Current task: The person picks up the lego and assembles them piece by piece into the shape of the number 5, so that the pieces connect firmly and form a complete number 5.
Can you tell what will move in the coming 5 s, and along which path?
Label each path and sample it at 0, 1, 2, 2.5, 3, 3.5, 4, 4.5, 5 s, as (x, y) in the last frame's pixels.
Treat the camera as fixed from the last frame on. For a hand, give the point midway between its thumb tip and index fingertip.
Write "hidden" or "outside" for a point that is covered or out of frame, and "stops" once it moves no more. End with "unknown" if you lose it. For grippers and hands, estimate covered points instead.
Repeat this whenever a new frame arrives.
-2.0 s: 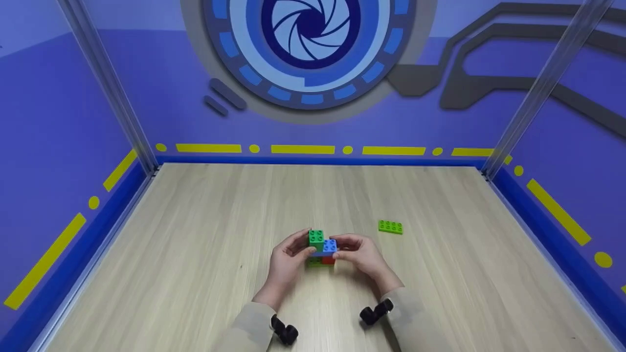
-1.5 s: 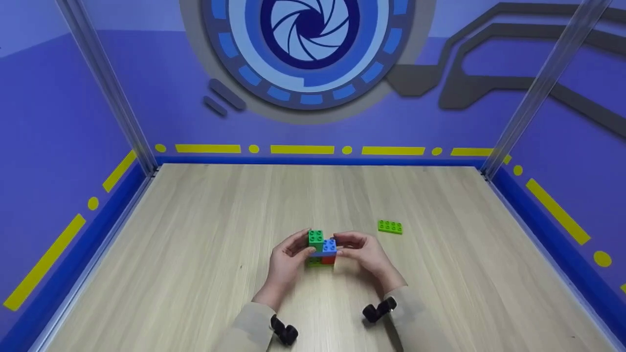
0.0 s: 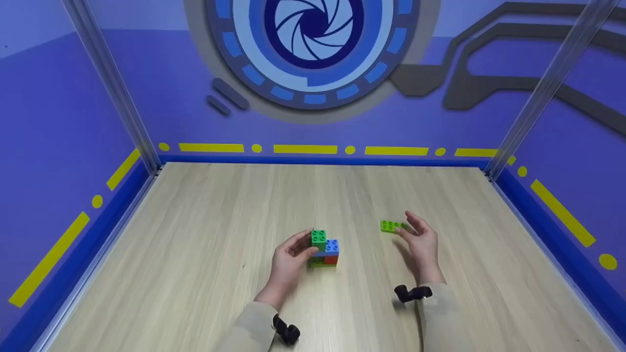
lime green flat lego plate: (392, 227) (391, 230) (375, 227) (365, 225) (354, 226) (341, 229) (330, 235) stops
right hand: (404, 223) (396, 234) (378, 232) (370, 229) (360, 229) (346, 231) (336, 237) stops

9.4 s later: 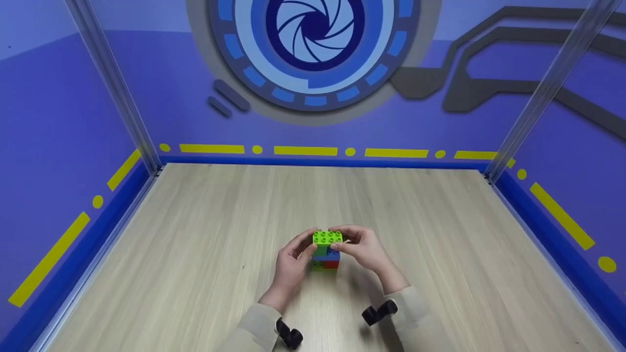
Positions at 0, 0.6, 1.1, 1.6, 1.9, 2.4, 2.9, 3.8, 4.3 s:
lime green flat lego plate: (328, 238) (327, 237) (320, 230) (317, 226) (310, 223) (309, 222) (316, 220) stops
multicolored lego brick stack: (326, 256) (326, 256) (320, 253) (317, 250) stops
left hand: (320, 240) (322, 244) (315, 238) (311, 236) (305, 234) (304, 234) (309, 237) (309, 241) (311, 245)

